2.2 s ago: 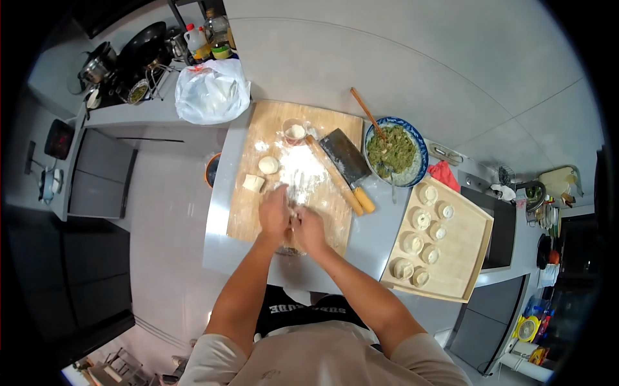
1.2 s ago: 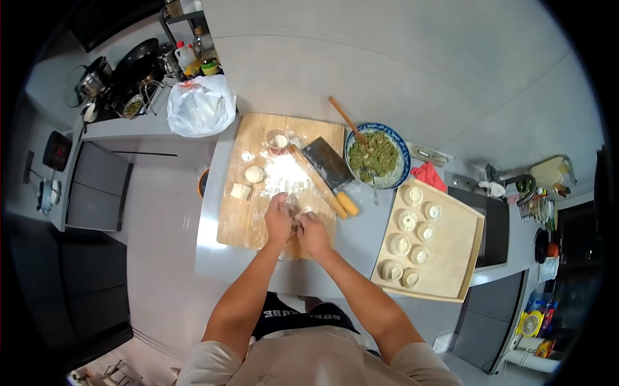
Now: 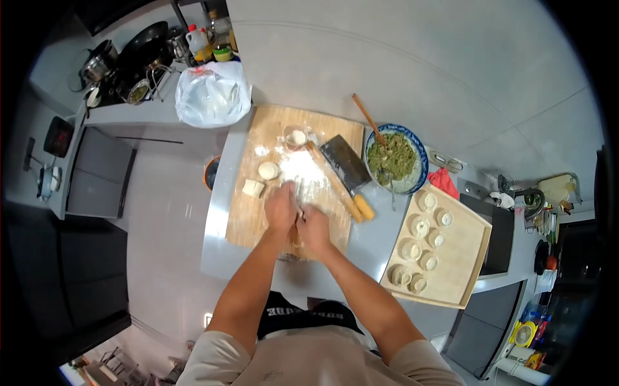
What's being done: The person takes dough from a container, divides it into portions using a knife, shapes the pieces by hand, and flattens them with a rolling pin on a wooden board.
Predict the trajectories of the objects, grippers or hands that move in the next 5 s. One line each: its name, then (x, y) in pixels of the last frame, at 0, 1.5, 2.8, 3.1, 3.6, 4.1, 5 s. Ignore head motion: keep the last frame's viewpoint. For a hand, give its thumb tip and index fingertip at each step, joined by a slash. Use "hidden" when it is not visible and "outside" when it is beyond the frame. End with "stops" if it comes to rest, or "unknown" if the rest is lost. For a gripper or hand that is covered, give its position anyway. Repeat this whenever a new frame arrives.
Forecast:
white dough piece: (298, 213) (304, 205) (274, 194) (280, 192) (255, 195) stops
white dough piece: (252, 188) (252, 188) (252, 187) (261, 213) (288, 215) (299, 205) (289, 224)
left hand: (292, 188)/(292, 184) (278, 182)/(284, 180) (246, 196)/(237, 180) (263, 221)/(252, 210) (283, 223)/(278, 214) (294, 184)/(293, 180) (277, 206)/(279, 209)
right hand: (302, 218)/(300, 211) (299, 219)/(303, 207) (276, 203)/(279, 182) (291, 207)/(296, 186) (291, 218)/(294, 204) (302, 215)/(301, 206) (303, 226)/(298, 217)

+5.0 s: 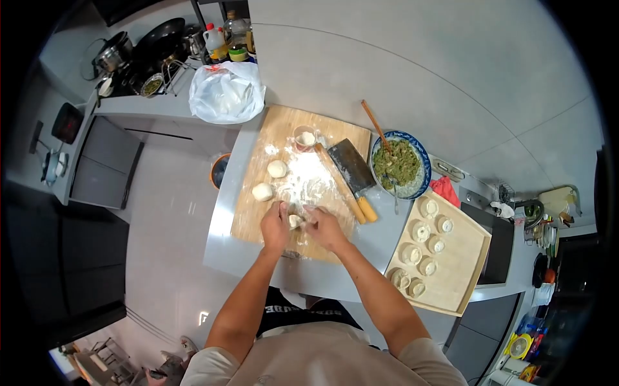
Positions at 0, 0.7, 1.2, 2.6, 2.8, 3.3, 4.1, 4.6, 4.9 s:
white dough piece: (294, 222) (305, 223) (305, 224) (303, 221) (303, 213) (302, 207) (303, 216) stops
left hand: (285, 203)/(285, 206) (293, 194)/(301, 195) (302, 202)/(305, 200) (295, 197)/(298, 197) (299, 189)/(300, 185) (297, 186)/(296, 184) (297, 190)/(300, 191) (299, 189)/(301, 188) (293, 190)/(300, 190)

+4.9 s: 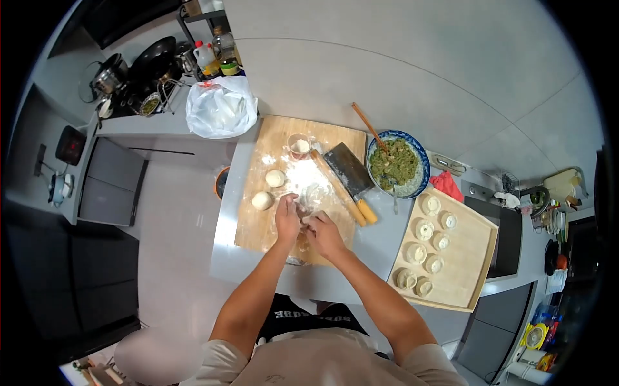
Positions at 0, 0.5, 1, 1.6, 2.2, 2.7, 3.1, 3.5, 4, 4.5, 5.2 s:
left hand: (291, 198)/(298, 197) (295, 199)/(301, 199) (287, 195)/(293, 196) (300, 203)/(302, 203) (301, 199)/(303, 195) (294, 191)/(295, 188) (294, 195)/(297, 191) (293, 197)/(296, 195) (295, 190)/(296, 188) (278, 208)/(280, 198) (283, 206)/(287, 190)
right hand: (308, 229)/(308, 221) (310, 232)/(308, 225) (306, 230)/(303, 222) (307, 232)/(307, 224) (309, 223)/(308, 216) (306, 217)/(306, 211) (306, 222)/(304, 214) (304, 225)/(304, 216) (304, 217)/(306, 211) (306, 212)/(310, 191) (301, 211)/(303, 196)

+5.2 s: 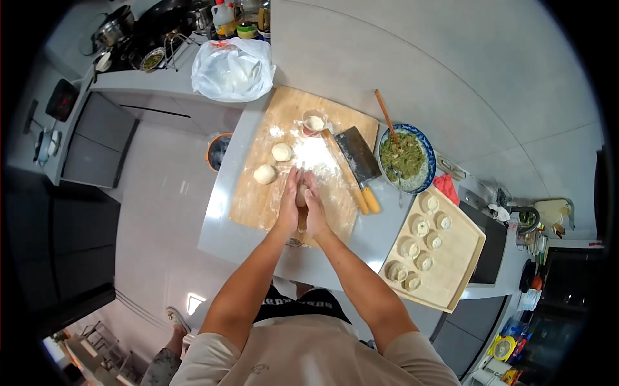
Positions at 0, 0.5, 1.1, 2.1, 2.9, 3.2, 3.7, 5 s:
white dough piece: (302, 195) (296, 184) (309, 188) (301, 182) (307, 182) (295, 196) (298, 196) (309, 198)
left hand: (291, 183)/(295, 167) (279, 186)/(281, 174) (273, 196)/(275, 183) (268, 191)/(263, 169) (272, 205)/(276, 188) (278, 202)/(279, 187) (281, 198)/(279, 177) (270, 208)/(276, 192)
right hand: (308, 190)/(310, 175) (299, 185)/(294, 172) (292, 202)/(307, 175) (299, 182)/(299, 168) (306, 194)/(305, 173) (303, 202)/(302, 179) (302, 209)/(310, 181) (303, 207)/(303, 192)

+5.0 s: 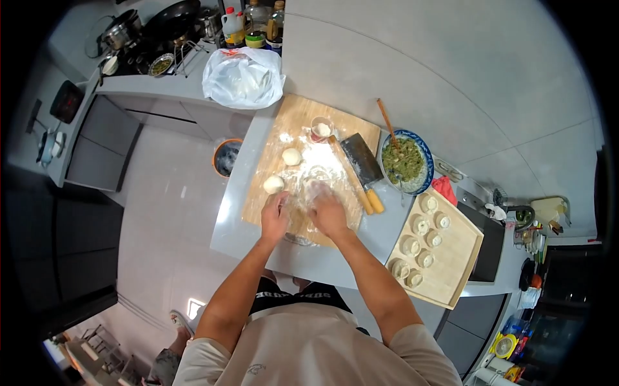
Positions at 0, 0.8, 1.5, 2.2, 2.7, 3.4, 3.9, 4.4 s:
white dough piece: (274, 184) (274, 184) (274, 184) (275, 185) (262, 197) (289, 201) (308, 194) (299, 198)
white dough piece: (317, 200) (315, 199) (313, 199) (312, 197) (272, 173) stops
left hand: (282, 208)/(288, 193) (303, 208)/(300, 190) (287, 201)/(287, 186) (282, 197)/(280, 180) (270, 201)/(261, 188) (293, 203)/(296, 192) (294, 202)/(298, 185) (295, 202)/(296, 183)
right hand: (313, 207)/(312, 194) (323, 213)/(327, 190) (301, 221)/(314, 193) (309, 208)/(315, 190) (291, 189)/(290, 172) (312, 194)/(316, 177) (320, 184)/(321, 170) (312, 208)/(309, 192)

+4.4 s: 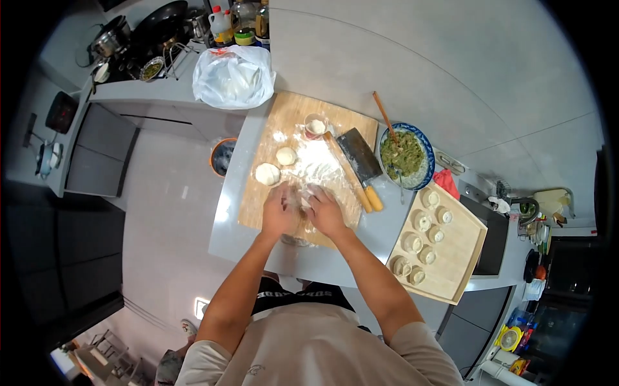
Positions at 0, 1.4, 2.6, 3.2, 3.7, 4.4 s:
white dough piece: (295, 199) (283, 203) (283, 201) (281, 201) (281, 202) (269, 198)
white dough piece: (286, 156) (286, 156) (317, 193) (317, 193) (315, 191) (310, 203)
left hand: (291, 203)/(290, 184) (270, 209)/(273, 194) (283, 209)/(285, 194) (285, 210)/(284, 193) (285, 211)/(288, 193) (284, 214)/(288, 195)
right hand: (309, 209)/(305, 192) (291, 205)/(290, 184) (307, 215)/(314, 188) (314, 202)/(321, 187) (321, 196)/(331, 177) (305, 223)/(312, 198)

